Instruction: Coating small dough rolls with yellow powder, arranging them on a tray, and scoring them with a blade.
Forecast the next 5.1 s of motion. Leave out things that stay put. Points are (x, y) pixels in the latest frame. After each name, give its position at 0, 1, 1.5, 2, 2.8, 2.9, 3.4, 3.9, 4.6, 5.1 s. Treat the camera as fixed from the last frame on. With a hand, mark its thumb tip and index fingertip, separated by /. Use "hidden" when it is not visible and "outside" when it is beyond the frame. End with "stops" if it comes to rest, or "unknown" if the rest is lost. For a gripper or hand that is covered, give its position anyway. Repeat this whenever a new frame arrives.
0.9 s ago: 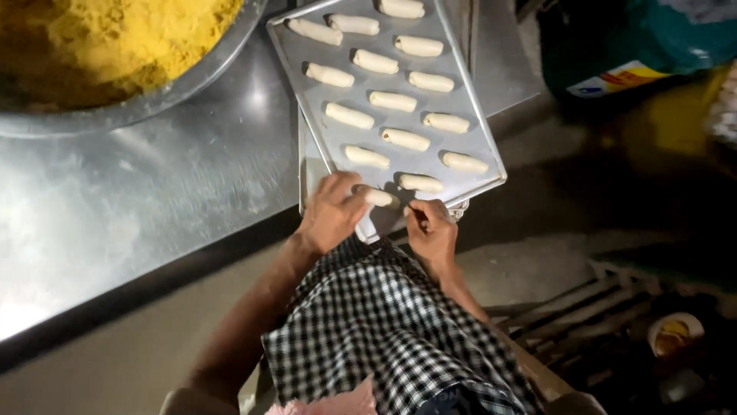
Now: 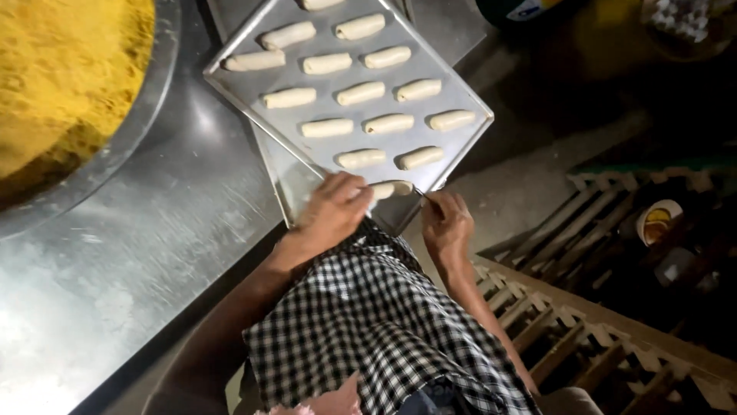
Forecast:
small scoring blade: (420, 193) (432, 193) (428, 195) hidden hidden hidden hidden (446, 191) hidden hidden
metal baking tray of dough rolls: (349, 98) (375, 95) (375, 95) (375, 95) (375, 95) (375, 95) (375, 95) (389, 104) (401, 85) (401, 85)
left hand: (366, 204)/(368, 194) (403, 207)/(409, 191) (398, 208)/(406, 191) (410, 196)/(413, 184) (429, 186)/(435, 176) (429, 187)/(436, 175) (426, 185)/(428, 180) (377, 184)/(380, 172) (359, 195)/(359, 178) (497, 121)/(492, 88)
right hand: (428, 204)/(429, 195) (435, 199)/(436, 191) (433, 203)/(433, 197) (466, 188)/(464, 185) (454, 167)/(454, 159) (451, 168)/(450, 158) (444, 169)/(444, 160) (449, 200)/(450, 190) (451, 193)/(459, 175) (550, 162)/(569, 146)

